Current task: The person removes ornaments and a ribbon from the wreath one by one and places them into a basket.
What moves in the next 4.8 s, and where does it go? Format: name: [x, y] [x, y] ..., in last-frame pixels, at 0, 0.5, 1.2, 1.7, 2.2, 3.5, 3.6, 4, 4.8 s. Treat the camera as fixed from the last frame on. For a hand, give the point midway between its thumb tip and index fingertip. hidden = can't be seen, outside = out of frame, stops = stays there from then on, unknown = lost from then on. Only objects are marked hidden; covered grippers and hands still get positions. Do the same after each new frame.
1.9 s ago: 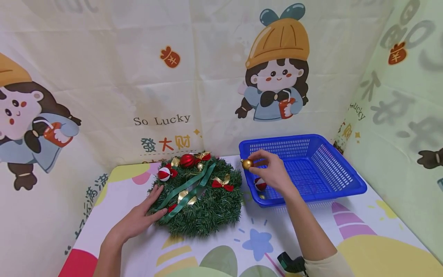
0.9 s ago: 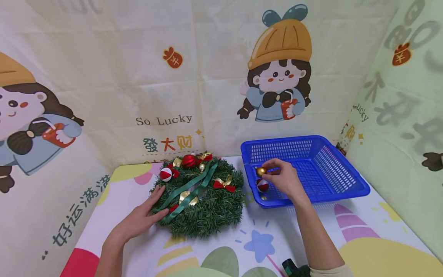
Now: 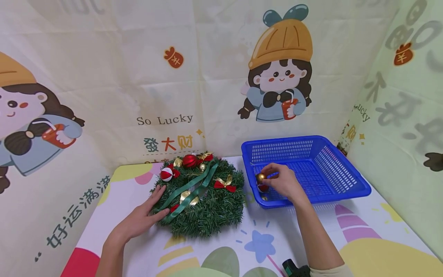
orange-gold ball ornament: [261, 178] [259, 177] [259, 174] [255, 166] stops
right hand: [262, 179] [262, 179] [263, 178] [263, 176] [263, 173] [250, 159] [247, 158] [235, 159] [218, 158]

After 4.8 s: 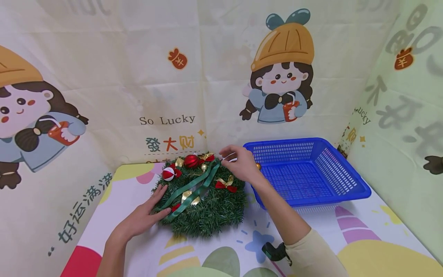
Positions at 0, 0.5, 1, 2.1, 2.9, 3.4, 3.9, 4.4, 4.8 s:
right hand: [219, 158] [210, 161] [204, 163] [199, 166] stops

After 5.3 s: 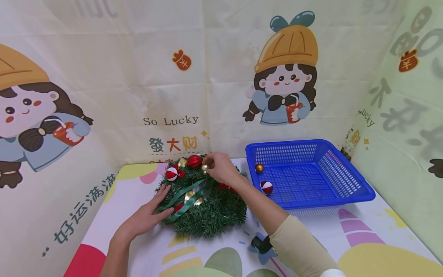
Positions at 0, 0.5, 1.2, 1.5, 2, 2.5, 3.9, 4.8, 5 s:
small pale gold ball ornament: [205, 168] [207, 168] [211, 174] [214, 175] [223, 176] [229, 177] [252, 171] [262, 173] [264, 175]
right hand: [203, 169] [206, 170] [211, 175] [213, 176] [223, 179] [230, 179] [254, 174] [265, 175] [266, 178]

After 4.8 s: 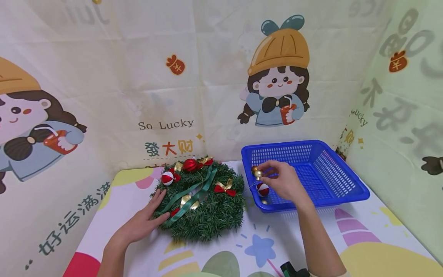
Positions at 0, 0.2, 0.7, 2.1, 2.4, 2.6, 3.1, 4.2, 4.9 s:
small pale gold ball ornament: [258, 174] [259, 176] [263, 187] [263, 199] stops
right hand: [260, 176] [261, 179] [265, 189] [263, 202] [263, 203] [263, 203] [264, 202] [263, 194] [261, 172]

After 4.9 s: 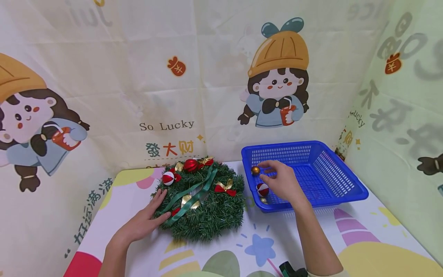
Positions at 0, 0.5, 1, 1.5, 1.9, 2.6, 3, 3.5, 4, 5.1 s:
right hand: [261, 172] [257, 169] [248, 169] [236, 173] [227, 172] [212, 170] [207, 170] [199, 168] [195, 168] [193, 168]

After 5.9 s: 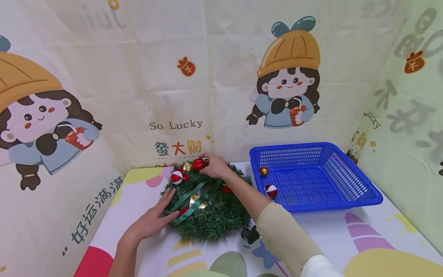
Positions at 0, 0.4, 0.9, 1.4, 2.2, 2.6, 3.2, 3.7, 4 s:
red ribbed ball ornament: [199, 165] [198, 165] [198, 164] [199, 163] [204, 166] [211, 168] [218, 169] [225, 171] [230, 172]
right hand: [198, 165] [196, 165] [196, 165] [197, 164] [204, 167] [211, 170] [219, 170] [227, 171] [233, 172]

